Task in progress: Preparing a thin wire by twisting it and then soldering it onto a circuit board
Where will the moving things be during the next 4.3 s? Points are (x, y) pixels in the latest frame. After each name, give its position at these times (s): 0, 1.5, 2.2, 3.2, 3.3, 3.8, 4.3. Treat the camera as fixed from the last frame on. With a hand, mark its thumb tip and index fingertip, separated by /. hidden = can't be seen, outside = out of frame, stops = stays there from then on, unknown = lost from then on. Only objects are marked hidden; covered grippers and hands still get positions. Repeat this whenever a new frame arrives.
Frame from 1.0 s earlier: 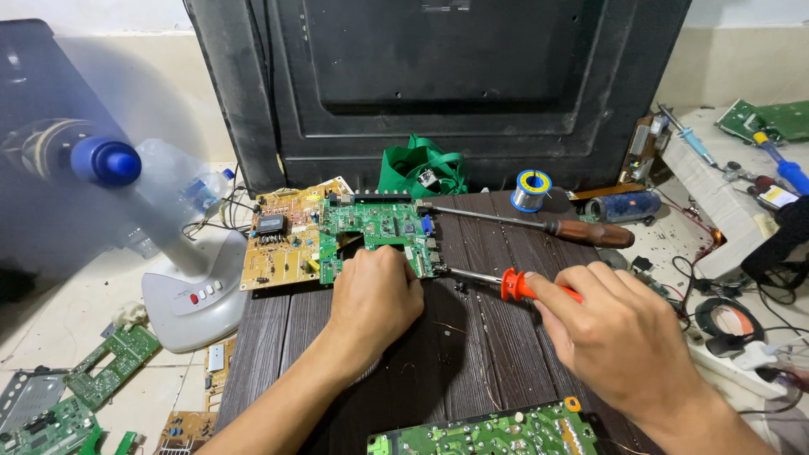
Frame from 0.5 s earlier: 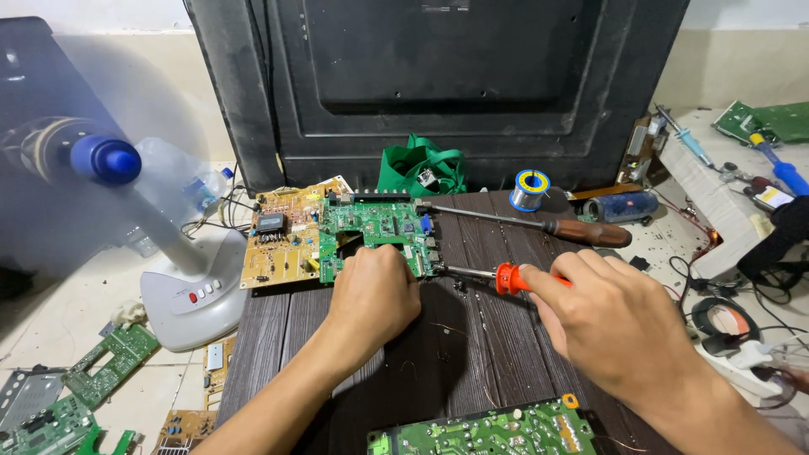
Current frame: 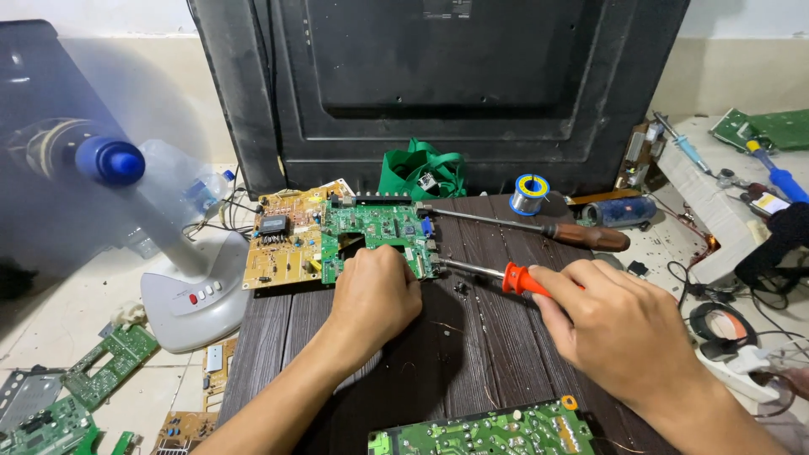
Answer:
red-handled soldering iron: (517, 279) (500, 265) (502, 269) (509, 269) (505, 269) (501, 266) (483, 244)
left hand: (396, 286)/(388, 304) (405, 276)/(410, 280) (403, 281)/(398, 295) (401, 279)/(395, 296) (401, 279)/(394, 295) (402, 280)/(400, 293) (399, 282)/(401, 292)
right hand: (542, 296)/(535, 275) (524, 281)/(518, 262) (523, 291)/(520, 267) (534, 283)/(527, 265) (530, 283)/(524, 265) (526, 278)/(520, 262) (509, 250)/(518, 245)

